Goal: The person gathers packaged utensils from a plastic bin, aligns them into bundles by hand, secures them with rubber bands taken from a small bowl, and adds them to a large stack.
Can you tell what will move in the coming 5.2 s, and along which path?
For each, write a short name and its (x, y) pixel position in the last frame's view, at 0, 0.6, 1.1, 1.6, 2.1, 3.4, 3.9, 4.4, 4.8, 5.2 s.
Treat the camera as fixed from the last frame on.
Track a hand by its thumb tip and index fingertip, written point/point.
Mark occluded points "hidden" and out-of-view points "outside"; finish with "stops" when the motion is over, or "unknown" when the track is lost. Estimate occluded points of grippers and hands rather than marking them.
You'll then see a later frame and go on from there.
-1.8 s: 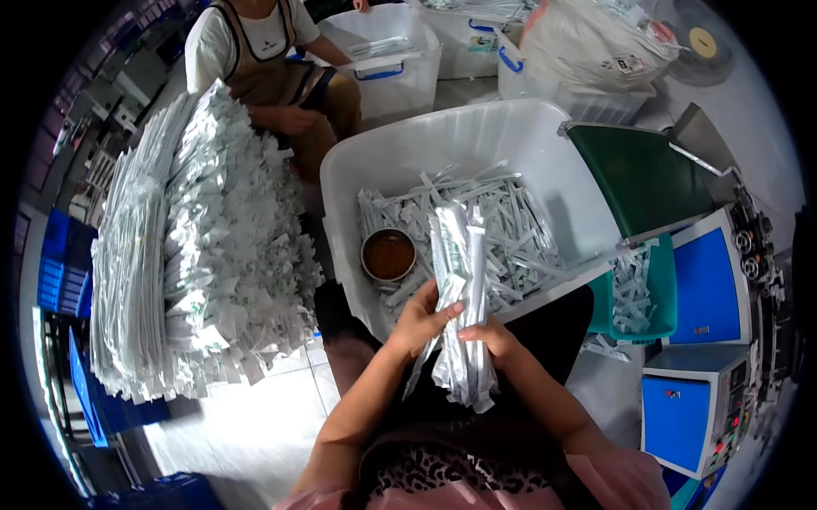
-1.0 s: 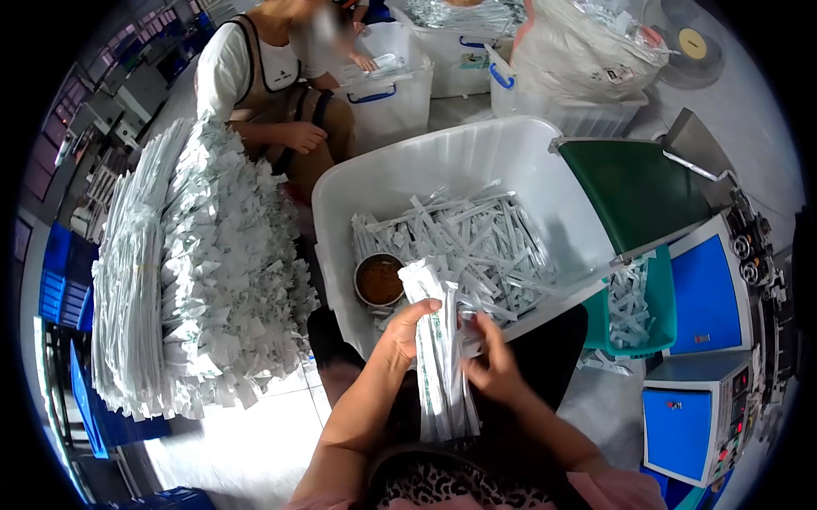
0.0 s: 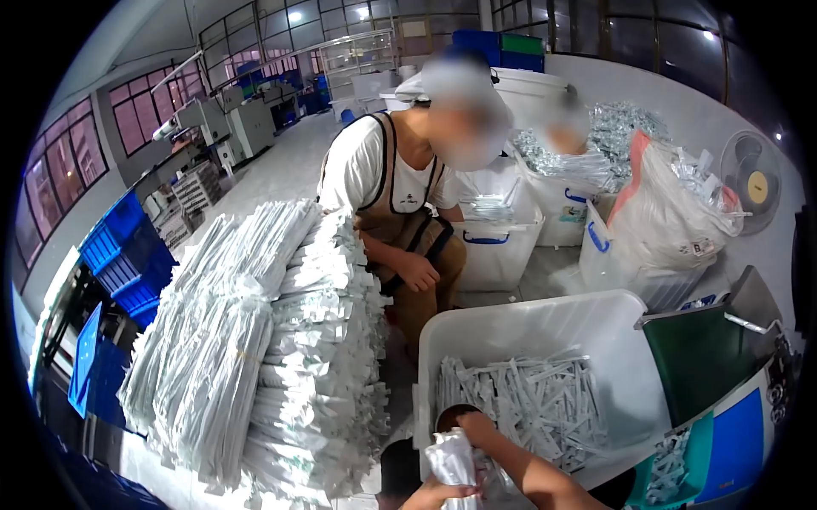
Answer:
bundle of white wrapped utensils: (456, 474) (429, 472) (511, 494) outside outside hidden hidden hidden hidden hidden
bundle of white wrapped utensils: hidden hidden hidden hidden hidden hidden hidden hidden (576, 393) (605, 368)
left hand: (460, 490)/(469, 485) (433, 481)/(442, 478) (522, 492)/(529, 470) (507, 506)/(530, 490) outside (429, 487)/(425, 473) (473, 475)/(469, 468) (469, 416)/(469, 418) (481, 383)/(482, 383) (439, 444)/(438, 444)
right hand: (459, 429)/(461, 427) (461, 430)/(463, 429) (533, 452)/(538, 448) (570, 488)/(569, 485) outside/(556, 484) (559, 441)/(565, 433) (573, 414)/(590, 413) (564, 410)/(585, 397) (566, 406)/(581, 396) (591, 384)/(603, 376)

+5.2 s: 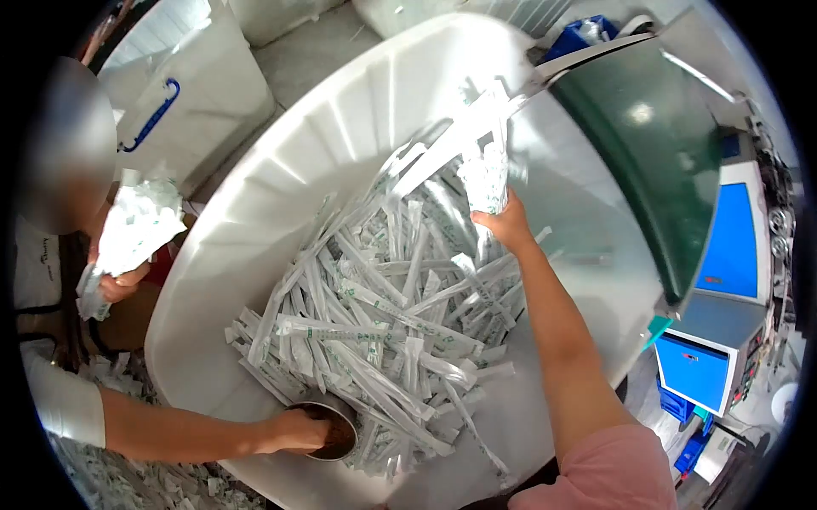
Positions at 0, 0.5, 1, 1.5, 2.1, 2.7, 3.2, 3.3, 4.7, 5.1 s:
bundle of white wrapped utensils: (485, 172) (551, 249) hidden outside outside outside outside outside outside outside
left hand: (323, 450)/(322, 448) (426, 508)/(411, 508) unknown
right hand: (473, 217)/(488, 185) (509, 318)/(533, 215) unknown

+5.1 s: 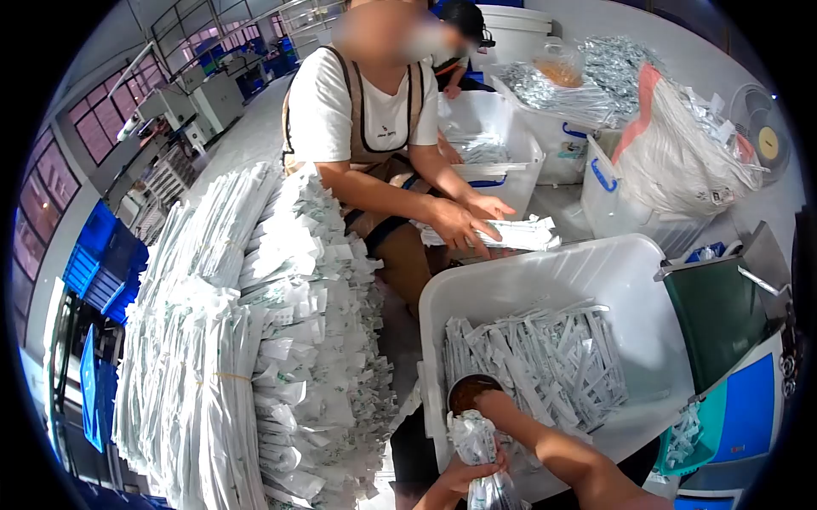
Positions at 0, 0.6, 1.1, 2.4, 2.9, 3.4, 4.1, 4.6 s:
bundle of white wrapped utensils: (483, 467) (483, 478) (499, 483) outside outside hidden hidden hidden
left hand: (495, 470)/(500, 447) (493, 487)/(495, 462) (523, 479)/(515, 451) outside outside unknown
right hand: (475, 406)/(476, 402) (483, 411)/(483, 412) (516, 443)/(513, 437) outside outside outside/(347, 490) (517, 437)/(517, 422) (596, 391)/(602, 388)

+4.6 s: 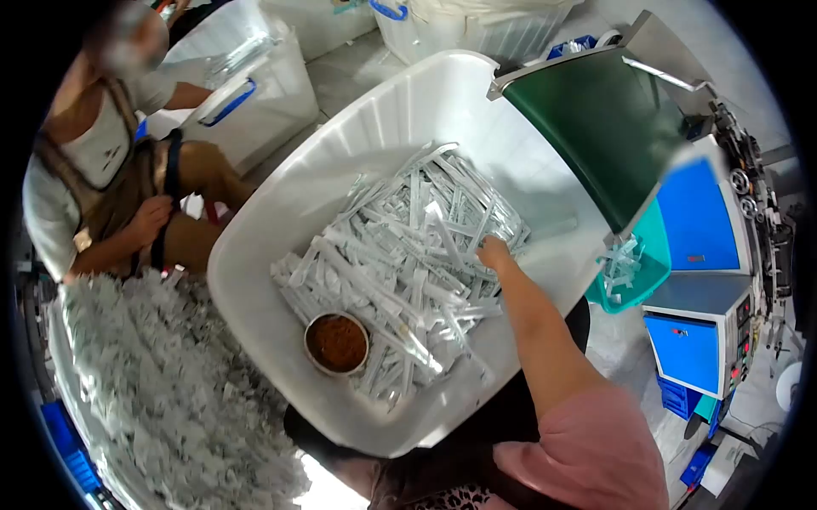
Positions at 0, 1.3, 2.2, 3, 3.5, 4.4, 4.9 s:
bundle of white wrapped utensils: hidden hidden (441, 215) (400, 198) (306, 316) (385, 472) (360, 459)
left hand: (340, 471)/(324, 457) (407, 400)/(396, 392) (410, 411)/(399, 403) (446, 306)/(327, 234) (398, 322)/(341, 297) (376, 459)/(386, 418) (335, 435)/(345, 413)
right hand: (475, 250)/(483, 241) (453, 248)/(461, 236) (440, 231)/(450, 218) (435, 268)/(457, 225) (447, 354)/(461, 248) (327, 466)/(289, 414) (386, 473)/(388, 471)

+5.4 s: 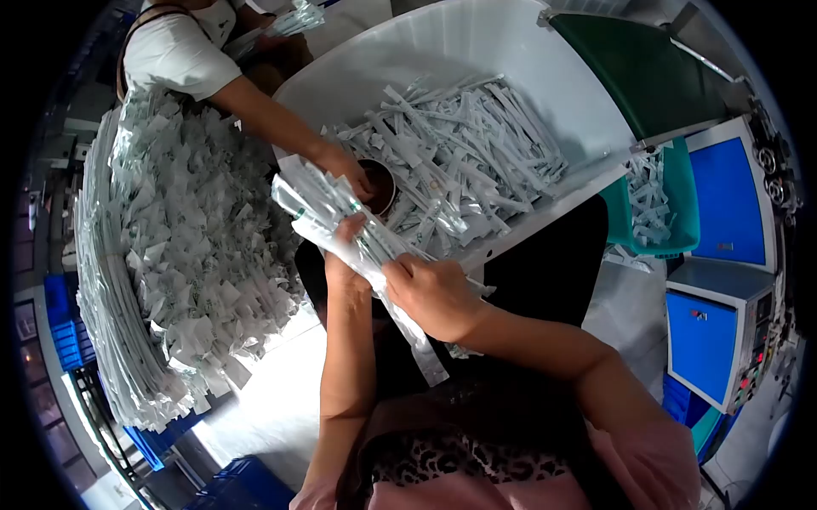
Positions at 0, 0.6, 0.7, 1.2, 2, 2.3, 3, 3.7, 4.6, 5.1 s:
bundle of white wrapped utensils: (364, 252) (347, 278) (361, 267) (372, 244) (446, 189) (415, 253) (382, 312) (304, 279) (396, 287) (392, 332)
white utensil wrapper: (389, 300) (628, 243) (589, 269) (663, 228) hidden hidden hidden hidden hidden hidden
left hand: (357, 217)/(365, 210) (278, 242)/(283, 211) (293, 224)/(297, 194) (317, 184)/(331, 172) (452, 172)/(458, 161) (405, 248)/(438, 215) (380, 300)/(423, 246) (316, 277)/(315, 252) (372, 326)/(396, 267) (396, 336)/(433, 302)
right hand: (390, 286)/(398, 272) (622, 237)/(618, 215) (574, 274)/(567, 225) (659, 224)/(655, 225) (489, 298)/(468, 214) (461, 355)/(420, 328) (326, 245)/(343, 247) (375, 197)/(377, 199) (388, 166)/(388, 166) (397, 261)/(371, 193)

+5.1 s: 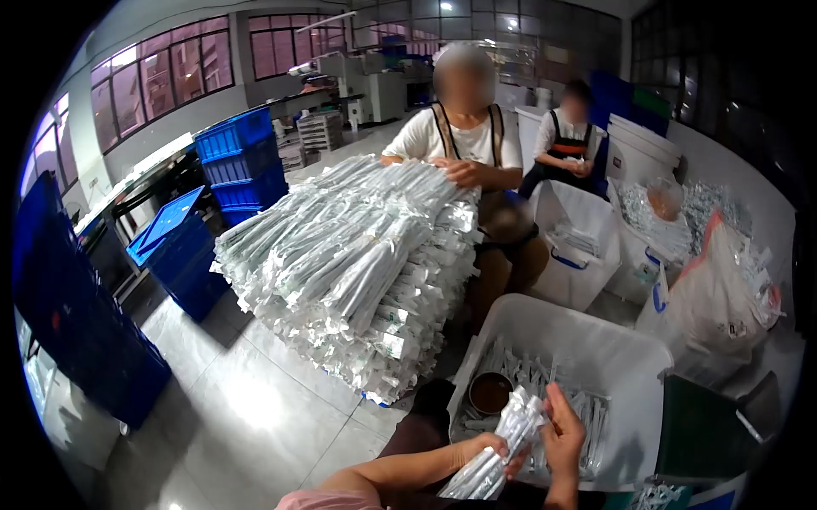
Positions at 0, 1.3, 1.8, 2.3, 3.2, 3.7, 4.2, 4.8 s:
bundle of white wrapped utensils: (498, 453) (219, 154) (245, 221) (256, 228) hidden hidden hidden hidden
left hand: (505, 453)/(525, 456) (231, 202)/(213, 168) (260, 202)/(250, 217) (273, 206)/(263, 212) (319, 300)/(301, 281) (334, 302)/(301, 298) (244, 273)/(239, 278) (282, 151)/(245, 150)
right hand: (549, 423)/(557, 396) (352, 256)/(374, 233) (355, 261)/(357, 259) (355, 266)/(358, 250) (395, 284)/(409, 260) (432, 402)/(446, 366) (470, 417)/(480, 394) (476, 415)/(487, 396)

